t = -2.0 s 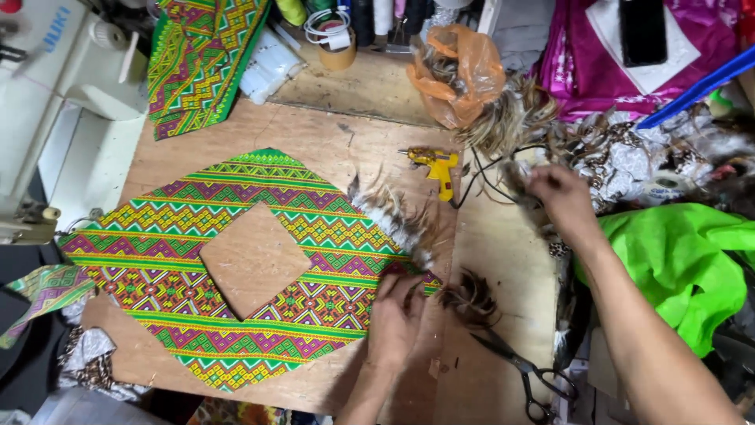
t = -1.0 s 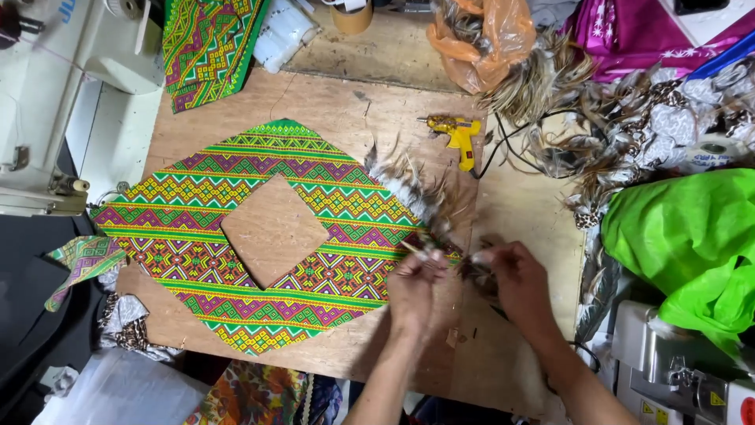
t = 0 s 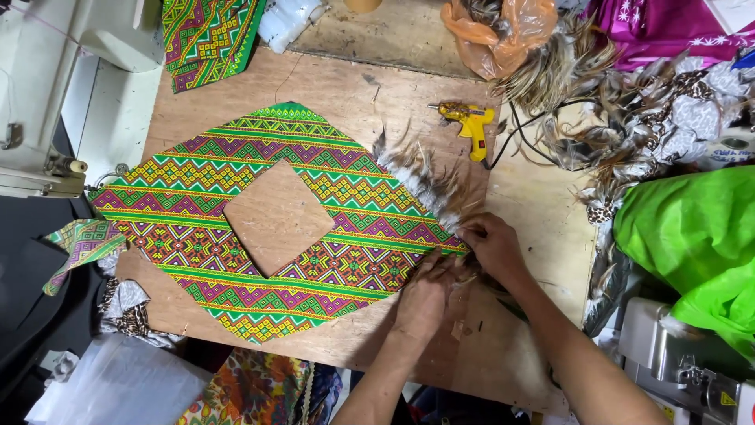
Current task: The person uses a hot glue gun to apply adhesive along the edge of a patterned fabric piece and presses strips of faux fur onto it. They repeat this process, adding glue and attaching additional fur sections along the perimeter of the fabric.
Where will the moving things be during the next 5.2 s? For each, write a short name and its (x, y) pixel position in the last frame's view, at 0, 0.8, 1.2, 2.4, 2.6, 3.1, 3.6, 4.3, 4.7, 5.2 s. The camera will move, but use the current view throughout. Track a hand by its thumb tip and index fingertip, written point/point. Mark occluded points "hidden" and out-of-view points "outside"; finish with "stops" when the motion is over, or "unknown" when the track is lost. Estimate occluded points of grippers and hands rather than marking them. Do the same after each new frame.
small white-based feather tuft: hidden (454, 254) (466, 254) (463, 230) (463, 230) (461, 228) (461, 258) (467, 235) (464, 233) (462, 230)
left hand: (453, 287)/(458, 272) (473, 266)/(470, 260) (469, 262)/(468, 260) (446, 277)/(451, 266) (448, 278)/(451, 266) (446, 260)/(449, 249) (445, 254)/(449, 252) (448, 264)/(453, 253) stops
right hand: (457, 230)/(461, 223) (464, 258)/(471, 246) (482, 248)/(478, 250) (464, 229)/(467, 229) (462, 230)/(466, 229) (474, 250)/(480, 261) (474, 255)/(469, 262) (472, 235)/(470, 233) stops

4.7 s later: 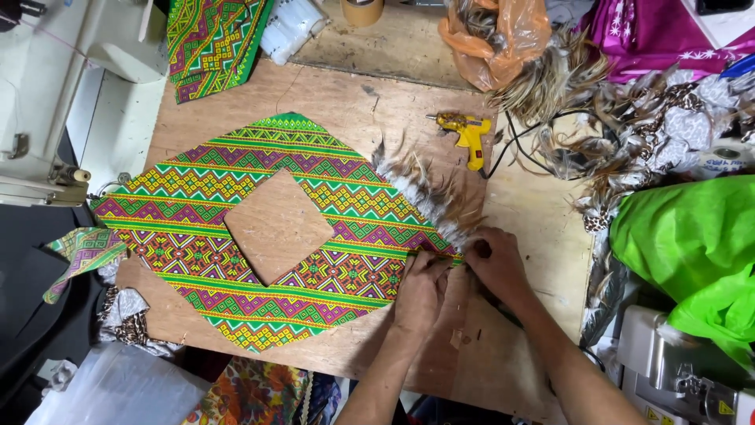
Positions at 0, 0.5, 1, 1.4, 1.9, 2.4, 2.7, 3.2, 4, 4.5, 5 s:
brown and white feather tuft: hidden hidden hidden (642, 85) (617, 109) (605, 193) (655, 181) (576, 236) (470, 251) (469, 250) (465, 240)
left hand: (447, 273)/(453, 261) (446, 273)/(452, 261) (442, 274)/(447, 260) (441, 274)/(446, 256) (442, 268)/(445, 249) (578, 210)/(553, 175) (541, 210)/(544, 205) (554, 224)/(546, 221) (449, 288)/(453, 270) stops
right hand: (469, 250)/(470, 240) (467, 244)/(465, 242) (602, 183)/(592, 197) (643, 102)/(634, 88) (612, 118)/(607, 112) (585, 166)/(581, 174) (622, 172)/(618, 177) (569, 217)/(568, 213) (472, 250)/(477, 251) (469, 250)/(473, 245) (474, 242)/(480, 240)

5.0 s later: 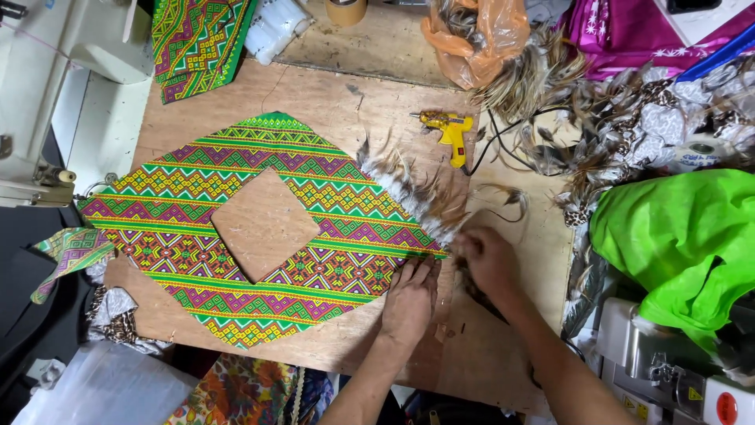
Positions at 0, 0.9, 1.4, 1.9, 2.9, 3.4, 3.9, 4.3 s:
curved brown feather: (508, 197) (496, 241) (522, 241) (473, 272) (455, 249) stops
left hand: (433, 286)/(438, 263) (503, 257)/(488, 240) (497, 281)/(493, 258) (463, 269)/(465, 266) (436, 288)/(437, 265) (436, 289)/(437, 266) (419, 283)/(429, 261) (331, 222)/(315, 222)
right hand: (459, 237)/(465, 235) (503, 235)/(505, 237) (532, 232)/(532, 234) (488, 268)/(483, 261) (457, 250)/(460, 250) (454, 248)/(458, 245) (508, 166)/(509, 187) (457, 148)/(459, 142)

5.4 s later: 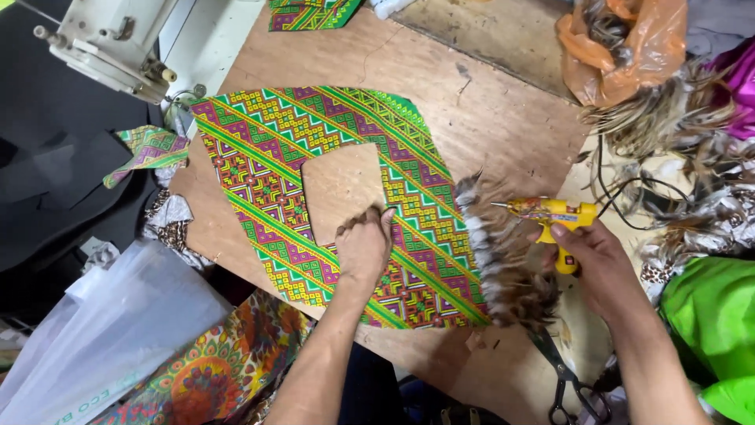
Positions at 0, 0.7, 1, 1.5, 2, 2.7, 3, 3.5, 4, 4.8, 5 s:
yellow hot glue gun: (559, 217) (526, 192) (500, 170) (496, 178) (591, 193) (622, 282) (610, 260) (587, 196) (592, 210) (516, 177) (511, 170)
translucent glue stick: hidden hidden hidden hidden hidden hidden hidden (599, 88) (631, 176) (608, 131) (587, 128)
left hand: (391, 211)/(377, 218) (384, 237)/(368, 210) (433, 207)/(419, 171) (426, 184)/(425, 169) (433, 81)/(427, 92) outside outside (574, 60)/(568, 72) (619, 166)/(624, 161) (556, 149)/(569, 128) (437, 169)/(430, 152)
right hand: (554, 230)/(545, 218) (520, 204)/(518, 189) (499, 187)/(503, 175) (494, 194)/(500, 183) (587, 202)/(583, 203) (595, 269)/(583, 268) (604, 270)/(598, 269) (575, 215)/(588, 213) (575, 223)/(594, 207) (508, 190)/(517, 189) (507, 184)/(504, 176)

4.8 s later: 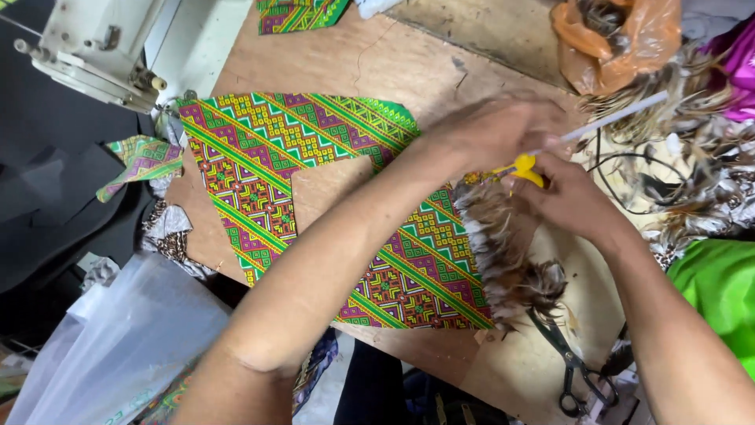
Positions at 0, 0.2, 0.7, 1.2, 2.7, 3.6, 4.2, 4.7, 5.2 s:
yellow hot glue gun: (517, 170) (510, 163) (492, 170) (487, 167) (479, 150) (494, 158) (490, 158) (496, 166) (587, 145)
translucent glue stick: (608, 120) (586, 118) (556, 128) (550, 126) (539, 109) (548, 106) (534, 110) (541, 122) (686, 151)
left hand: (557, 141)/(568, 118) (437, 164)/(428, 148) (437, 227)/(410, 176) (439, 230)/(411, 175) (438, 231)/(411, 175) (515, 129)/(521, 134) (507, 132)/(514, 137) (508, 142)/(519, 145) (461, 142)/(474, 124)
right hand: (509, 183)/(517, 181) (507, 177)/(504, 168) (491, 185)/(500, 176) (483, 183)/(496, 176) (475, 163)/(488, 157) (487, 166)/(497, 164) (480, 169)/(490, 163) (484, 178)/(496, 174) (579, 151)/(574, 160)

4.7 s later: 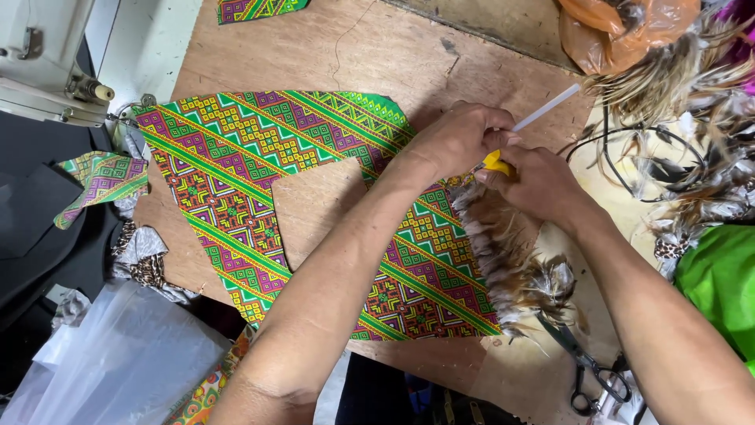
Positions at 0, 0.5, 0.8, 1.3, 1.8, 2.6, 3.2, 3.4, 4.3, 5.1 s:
yellow hot glue gun: (494, 163) (593, 135) (524, 95) stops
translucent glue stick: (543, 111) (705, 136) (601, 83) (573, 85) stops
dark grey-brown feather: hidden hidden hidden (664, 177) (622, 211) (495, 244) (461, 179) (463, 180) (458, 190) (461, 187)
left hand: (508, 137)/(519, 139) (455, 142)/(470, 122) (410, 214)/(415, 214) (425, 243)/(427, 239) (566, 252)/(564, 239) (485, 249)/(487, 241) (439, 228)/(433, 201) stops
right hand: (481, 176)/(494, 169) (586, 141)/(579, 151) (530, 94)/(521, 100) (673, 178)/(681, 167) (622, 223)/(622, 221) (498, 240)/(499, 245) (458, 180)/(464, 175) (459, 179)/(467, 174) (452, 189)/(457, 182) (665, 214)/(666, 216)

